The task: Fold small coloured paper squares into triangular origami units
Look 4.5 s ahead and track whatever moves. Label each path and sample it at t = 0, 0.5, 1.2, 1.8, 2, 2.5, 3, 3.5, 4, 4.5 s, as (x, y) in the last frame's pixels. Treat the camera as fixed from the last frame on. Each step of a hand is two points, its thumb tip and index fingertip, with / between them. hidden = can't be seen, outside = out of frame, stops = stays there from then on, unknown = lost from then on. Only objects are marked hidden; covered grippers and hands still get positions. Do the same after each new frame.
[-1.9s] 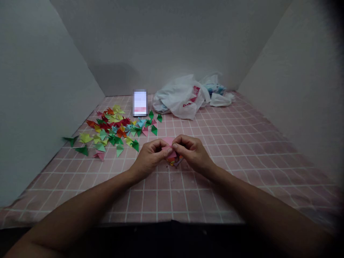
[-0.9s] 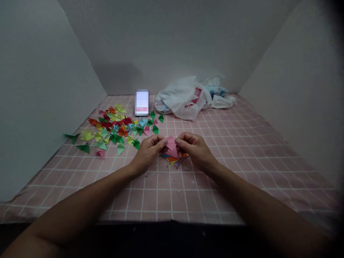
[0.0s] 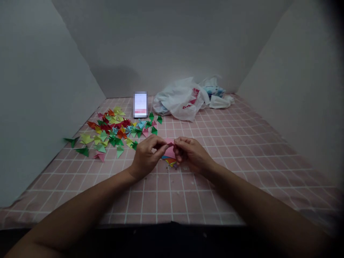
left hand: (167, 145)/(166, 148) (170, 146)/(165, 145) (170, 146)/(165, 149) (169, 147)/(161, 143) (170, 149)/(168, 147) (170, 148)/(164, 149) (170, 147)/(164, 151) (169, 145)/(165, 151) (168, 143)/(164, 153) (174, 148)/(167, 153)
right hand: (173, 140)/(176, 147) (168, 145)/(174, 152) (168, 149)/(173, 154) (168, 149)/(172, 156) (171, 148)/(175, 155) (171, 148)/(176, 154) (167, 147)/(174, 155) (169, 149)/(176, 156) (173, 143)/(179, 150) (172, 143)/(178, 151)

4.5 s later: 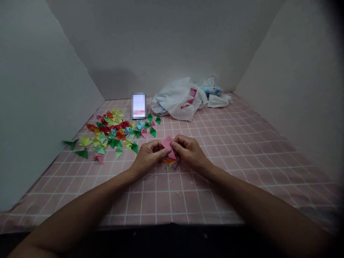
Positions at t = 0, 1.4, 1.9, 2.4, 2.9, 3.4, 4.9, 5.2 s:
left hand: (172, 149)/(166, 154) (169, 145)/(163, 149) (170, 149)/(163, 152) (170, 148)/(165, 149) (168, 147)/(163, 146) (167, 146)/(163, 143) (163, 144)/(162, 147) (163, 145)/(162, 148)
right hand: (170, 143)/(176, 151) (169, 144)/(172, 149) (170, 144)/(174, 141) (169, 144)/(174, 146) (172, 141)/(177, 144) (171, 141)/(177, 143) (168, 145)/(173, 147) (168, 145)/(173, 147)

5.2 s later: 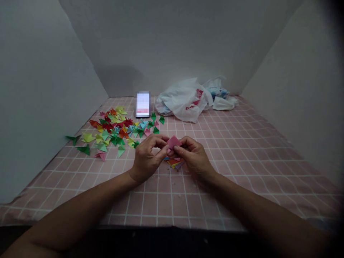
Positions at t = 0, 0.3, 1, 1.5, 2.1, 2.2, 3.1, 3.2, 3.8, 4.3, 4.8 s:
pink origami paper: (174, 143) (174, 144) (175, 148) (174, 148) (173, 147) (173, 146) (172, 151) (172, 151) (172, 148) (172, 150) (173, 147)

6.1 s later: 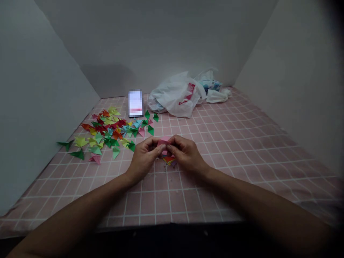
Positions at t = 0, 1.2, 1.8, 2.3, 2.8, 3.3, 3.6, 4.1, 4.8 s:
left hand: (167, 145)/(164, 145) (164, 143)/(160, 149) (159, 139)/(158, 150) (165, 144)/(162, 146) (166, 144)/(162, 148) (164, 143)/(161, 146) (160, 141)/(158, 148) (166, 142)/(161, 151) (165, 142)/(162, 146)

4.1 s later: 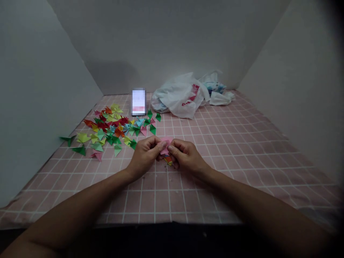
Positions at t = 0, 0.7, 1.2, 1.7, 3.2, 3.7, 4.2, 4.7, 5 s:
left hand: (169, 142)/(163, 151) (168, 142)/(164, 145) (168, 142)/(163, 143) (169, 144)/(166, 145) (168, 147)/(167, 141) (166, 145)/(163, 144) stops
right hand: (165, 147)/(172, 156) (168, 141)/(170, 150) (171, 139)/(171, 147) (169, 144)/(171, 146) (168, 145)/(170, 138) (168, 145)/(169, 144) (170, 146)/(169, 147) (169, 145)/(172, 147) (168, 146)/(173, 149)

